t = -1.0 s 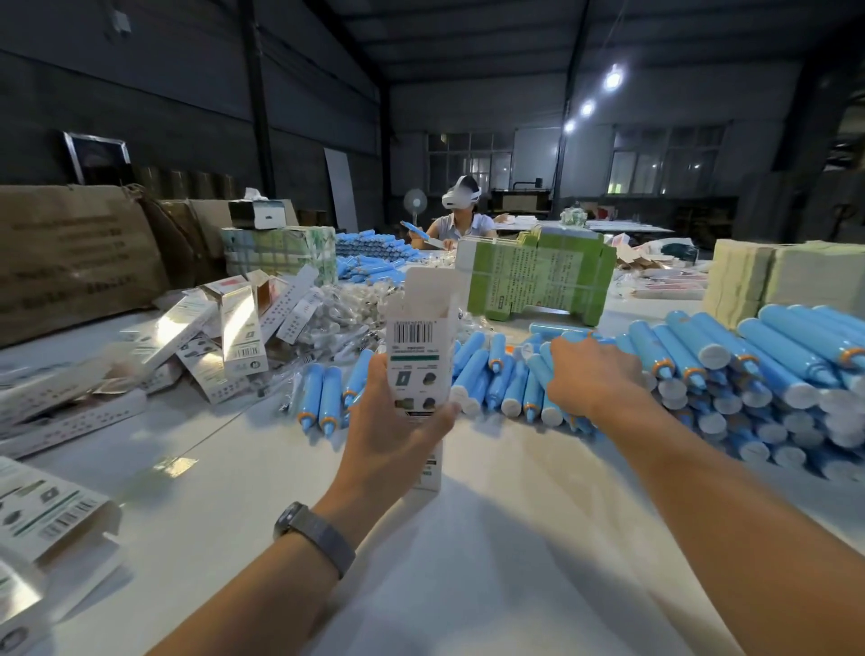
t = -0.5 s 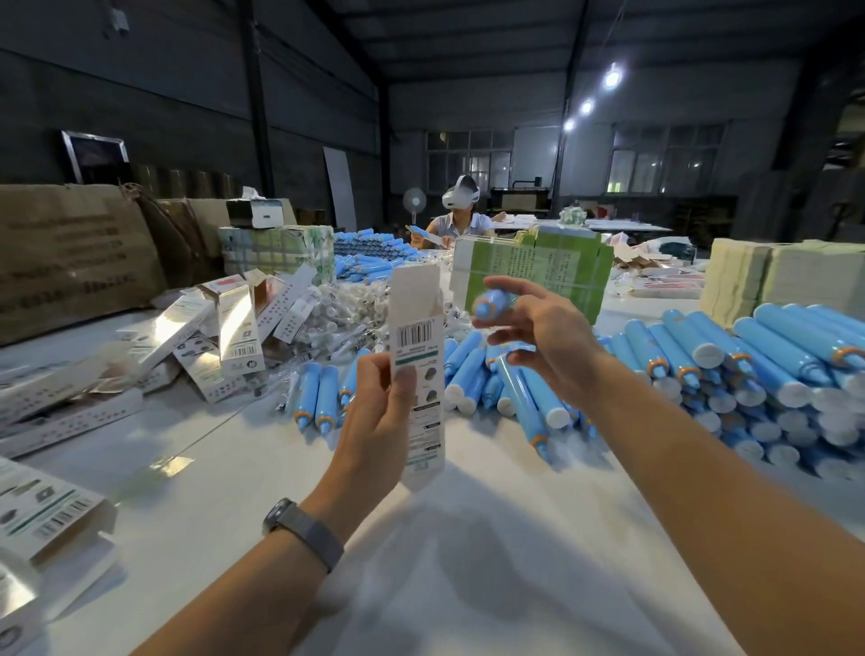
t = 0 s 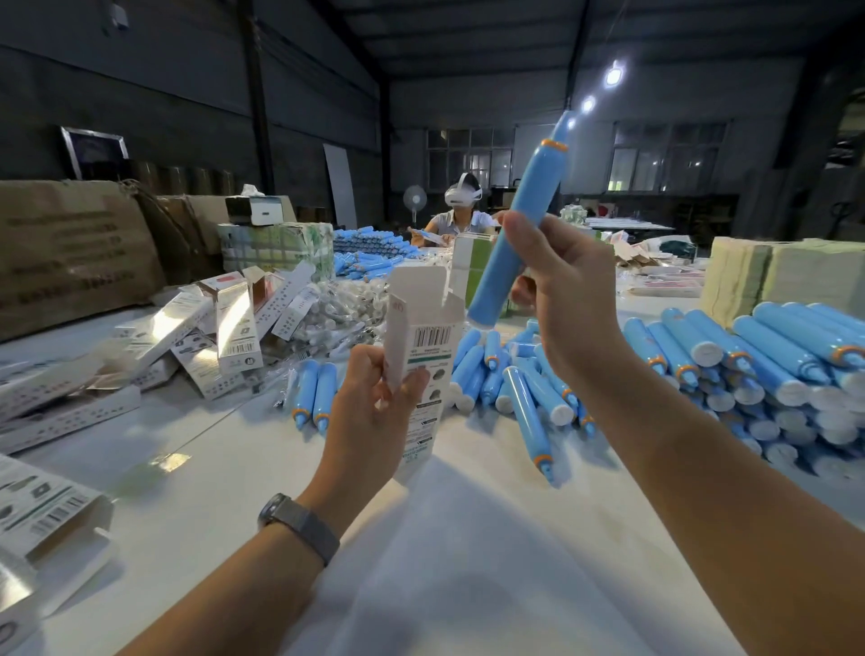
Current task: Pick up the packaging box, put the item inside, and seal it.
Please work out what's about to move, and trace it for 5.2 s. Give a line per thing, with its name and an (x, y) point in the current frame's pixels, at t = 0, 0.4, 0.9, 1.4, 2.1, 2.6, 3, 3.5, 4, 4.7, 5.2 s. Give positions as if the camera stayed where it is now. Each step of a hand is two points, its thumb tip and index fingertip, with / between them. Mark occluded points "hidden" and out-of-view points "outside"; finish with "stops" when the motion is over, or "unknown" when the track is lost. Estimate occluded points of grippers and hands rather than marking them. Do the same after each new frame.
white printed packaging box: (422, 372) (429, 370) (416, 371) (347, 344) (292, 337) (327, 333) (406, 354) (436, 364) (445, 376) (445, 390) (443, 399)
blue electric toothbrush handle with orange ring: (520, 227) (481, 244) hidden hidden hidden hidden hidden hidden hidden hidden hidden
small clear plastic accessory packet: hidden hidden hidden hidden hidden (381, 261) (485, 282) (466, 323) hidden hidden hidden
left hand: (416, 372)/(396, 376) (429, 375)/(406, 372) (417, 371)/(394, 370) (349, 344)/(328, 334) (307, 336)/(278, 330) (341, 344)/(312, 341) (417, 371)/(394, 366) (443, 390)/(419, 366) (447, 390)/(433, 361) (448, 375)/(425, 312) (443, 379)/(428, 323)
right hand: (510, 213)/(499, 255) (456, 258)/(527, 149) (436, 305)/(444, 300) (443, 297)/(435, 269) (379, 349)/(376, 343) (380, 284)/(374, 260) (473, 296)/(493, 234) (463, 326)/(463, 310) (450, 345)/(432, 345) (443, 344)/(472, 297) (446, 346)/(451, 323)

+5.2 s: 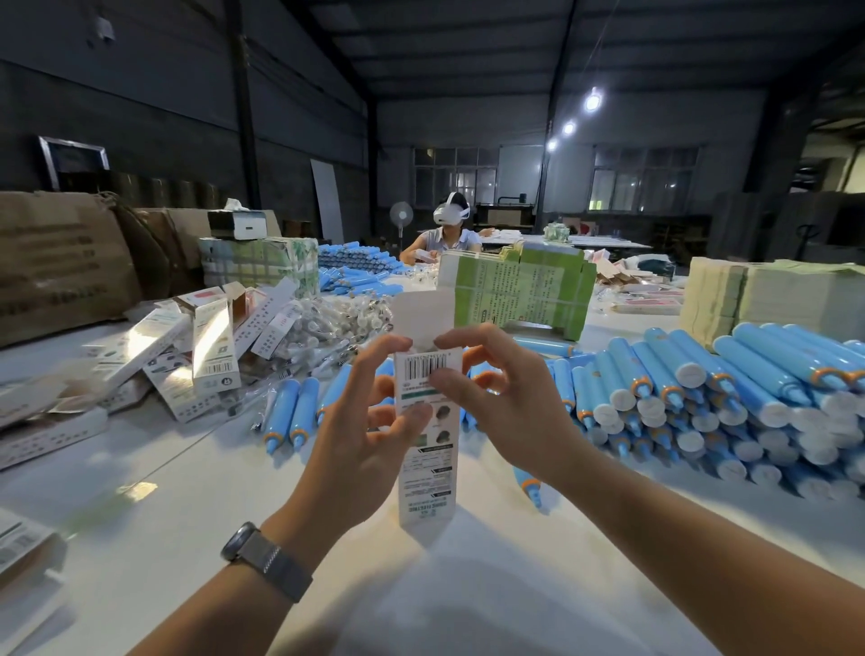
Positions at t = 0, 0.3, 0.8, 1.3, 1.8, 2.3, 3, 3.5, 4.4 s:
white printed packaging box: (427, 426) (431, 427) (433, 439) (434, 444) (434, 447) stops
left hand: (427, 404)/(412, 346) (431, 407)/(417, 347) (431, 411)/(420, 345) (435, 406)/(427, 351) (416, 367)/(425, 366) (422, 373)/(427, 339) (431, 382)/(428, 339) (433, 381)/(434, 356) (421, 372)/(437, 362)
right hand: (431, 370)/(436, 346) (435, 373)/(441, 347) (431, 373)/(460, 333) (436, 370)/(437, 355) (428, 369)/(424, 349) (435, 358)/(427, 344) (441, 356)/(436, 353) (446, 368)/(437, 358) (445, 378)/(442, 359)

